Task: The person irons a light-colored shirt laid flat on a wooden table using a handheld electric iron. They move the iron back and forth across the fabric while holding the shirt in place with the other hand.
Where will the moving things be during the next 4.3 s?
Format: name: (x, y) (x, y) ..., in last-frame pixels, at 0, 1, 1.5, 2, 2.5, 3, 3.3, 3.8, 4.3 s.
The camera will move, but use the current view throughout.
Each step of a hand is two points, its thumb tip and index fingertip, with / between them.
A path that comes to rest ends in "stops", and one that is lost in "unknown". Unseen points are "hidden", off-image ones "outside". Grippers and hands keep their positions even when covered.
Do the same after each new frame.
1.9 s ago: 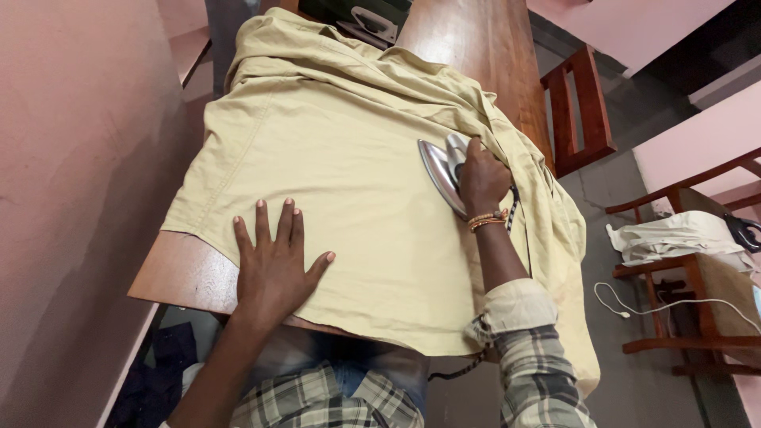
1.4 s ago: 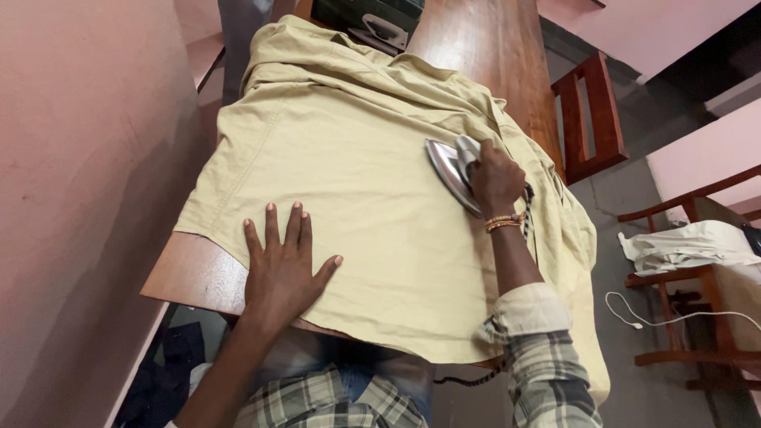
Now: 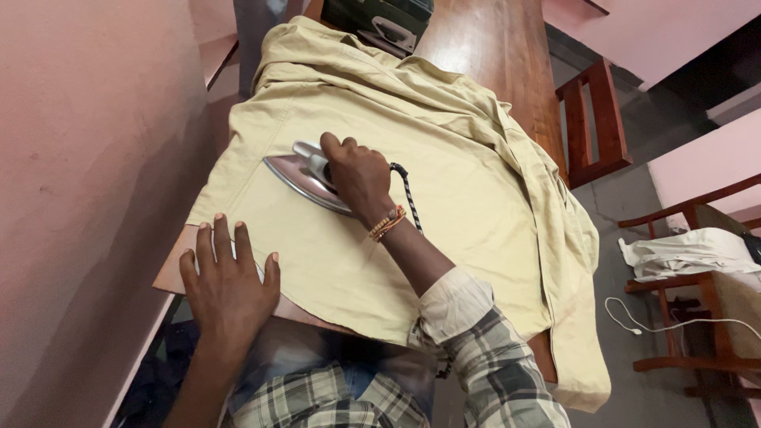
silver electric iron: (313, 178) (346, 136) (367, 115) (352, 133) (319, 161) (335, 134) (345, 121) (360, 105) (361, 134)
left hand: (271, 257)/(237, 225) (275, 257)/(241, 227) (277, 257)/(241, 225) (267, 271)/(232, 240) (303, 226)/(284, 196) (308, 229)/(285, 194) stops
right hand: (337, 153)/(337, 151) (369, 106)/(366, 105) (389, 90)/(387, 87) (372, 110)/(370, 99) (336, 138)/(337, 129) (358, 107)/(355, 100) (369, 94)/(366, 90) (380, 80)/(379, 78) (384, 116)/(383, 109)

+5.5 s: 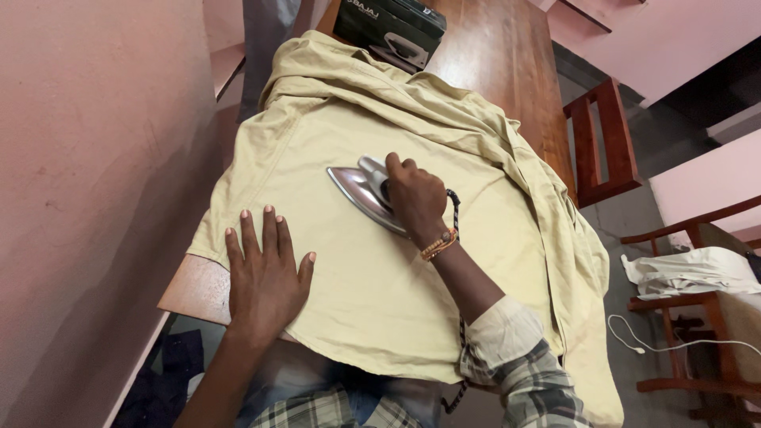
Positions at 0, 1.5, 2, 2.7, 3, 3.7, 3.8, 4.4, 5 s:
silver electric iron: (373, 195) (442, 145) (418, 135) (321, 179) (316, 181) (316, 183) (319, 183) (341, 165) (368, 134)
left hand: (310, 255)/(278, 216) (312, 254)/(280, 215) (305, 189)/(288, 165) (288, 82)/(301, 104) (301, 93)/(302, 112) (301, 100)/(302, 108) (300, 101)/(301, 110) (291, 86)/(303, 106) (323, 135)/(318, 119)
right hand: (398, 174)/(398, 171) (467, 128)/(464, 127) (439, 119)/(440, 100) (333, 154)/(334, 145) (331, 155)/(328, 144) (321, 169)/(322, 139) (323, 160)/(321, 146) (349, 135)/(346, 124) (390, 122)/(383, 96)

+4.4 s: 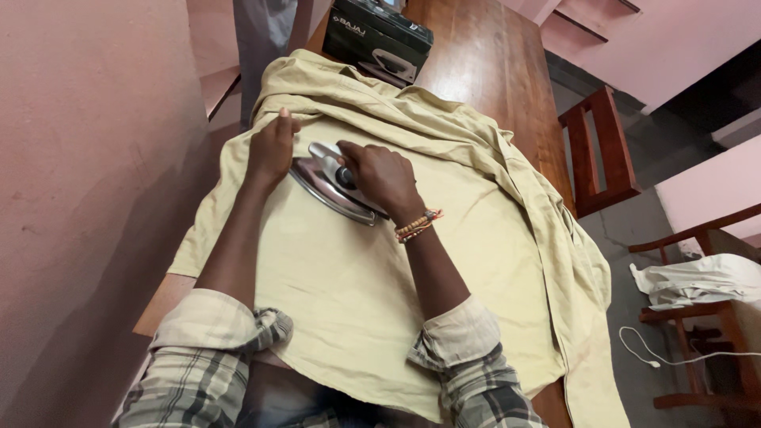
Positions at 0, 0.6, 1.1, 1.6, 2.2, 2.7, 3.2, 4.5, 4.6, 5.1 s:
silver electric iron: (335, 187) (363, 154) (413, 154) (424, 159) (370, 199) (342, 176) (380, 152) (388, 222) (372, 237) (358, 234)
left hand: (284, 110)/(297, 127) (318, 155)/(313, 140) (320, 156)/(313, 136) (326, 137)/(319, 121) (316, 113)/(316, 121) (304, 97)/(316, 105) (330, 140)/(326, 128) (330, 143)/(331, 128) (331, 143)/(333, 129) (340, 150)/(329, 148)
right hand: (342, 157)/(339, 145) (384, 141)/(377, 116) (427, 138)/(427, 116) (434, 139)/(440, 123) (380, 189)/(369, 164) (348, 157)/(342, 134) (387, 132)/(396, 110) (410, 215)/(397, 189) (389, 228)/(373, 205) (375, 227)/(360, 203)

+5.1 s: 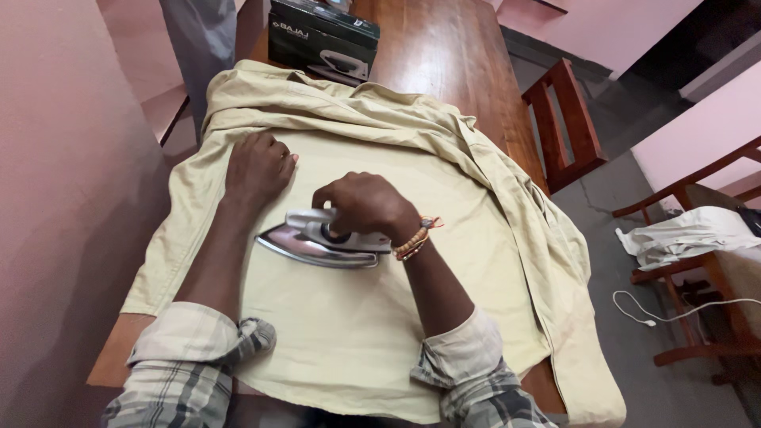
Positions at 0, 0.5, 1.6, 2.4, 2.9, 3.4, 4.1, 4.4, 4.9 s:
silver electric iron: (320, 241) (377, 191) (449, 178) (402, 203) (312, 281) (303, 252) (334, 208) (344, 198) (365, 183)
left hand: (294, 157)/(283, 156) (286, 162)/(281, 154) (287, 165)/(280, 148) (287, 166)/(281, 148) (288, 166)/(281, 145) (287, 166)/(280, 147) (284, 163)/(281, 146) stops
right hand: (336, 232)/(318, 209) (385, 175)/(381, 153) (461, 167)/(464, 149) (420, 190)/(411, 167) (322, 251)/(312, 251) (316, 235)/(305, 226) (347, 196)/(331, 175) (359, 187)/(347, 160) (381, 167)/(370, 140)

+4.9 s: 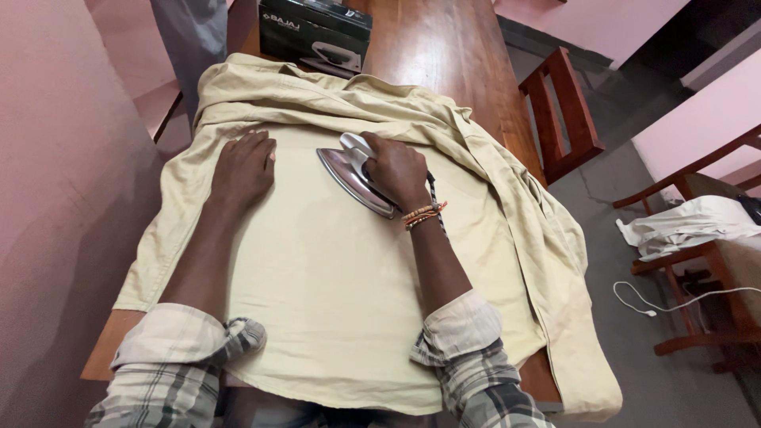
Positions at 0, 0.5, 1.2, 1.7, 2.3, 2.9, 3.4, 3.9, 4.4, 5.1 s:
silver electric iron: (358, 176) (400, 170) (454, 178) (407, 191) (454, 183) (478, 179) (431, 257) (348, 293) (364, 265) (416, 232)
right hand: (373, 160)/(362, 133) (417, 155)/(410, 135) (467, 162)/(469, 145) (413, 182)/(413, 157) (464, 172)/(464, 159) (488, 163)/(496, 154) (436, 232)/(448, 238) (358, 278)/(366, 269) (365, 248)/(376, 246) (417, 208)/(425, 208)

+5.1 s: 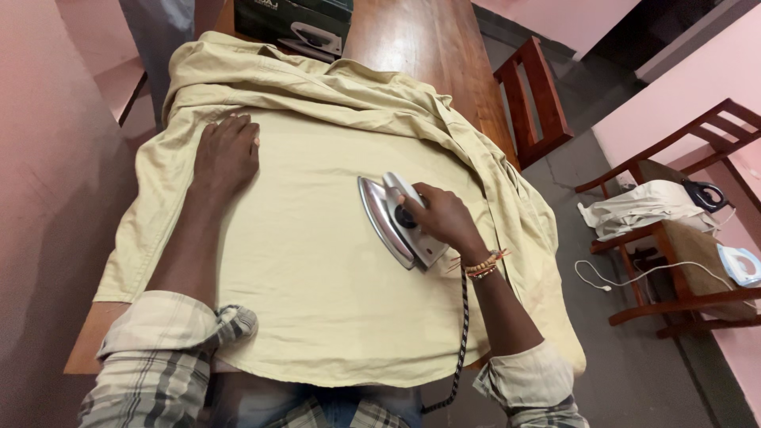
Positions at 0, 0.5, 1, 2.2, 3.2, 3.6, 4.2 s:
silver electric iron: (398, 221) (433, 211) (463, 205) (284, 234) (330, 196) (374, 196) (365, 188)
right hand: (400, 197)/(407, 198) (438, 187)/(443, 188) (471, 178)/(480, 191) (293, 238)/(277, 197) (347, 195)/(338, 156) (408, 186)/(391, 165) (392, 181)/(382, 160)

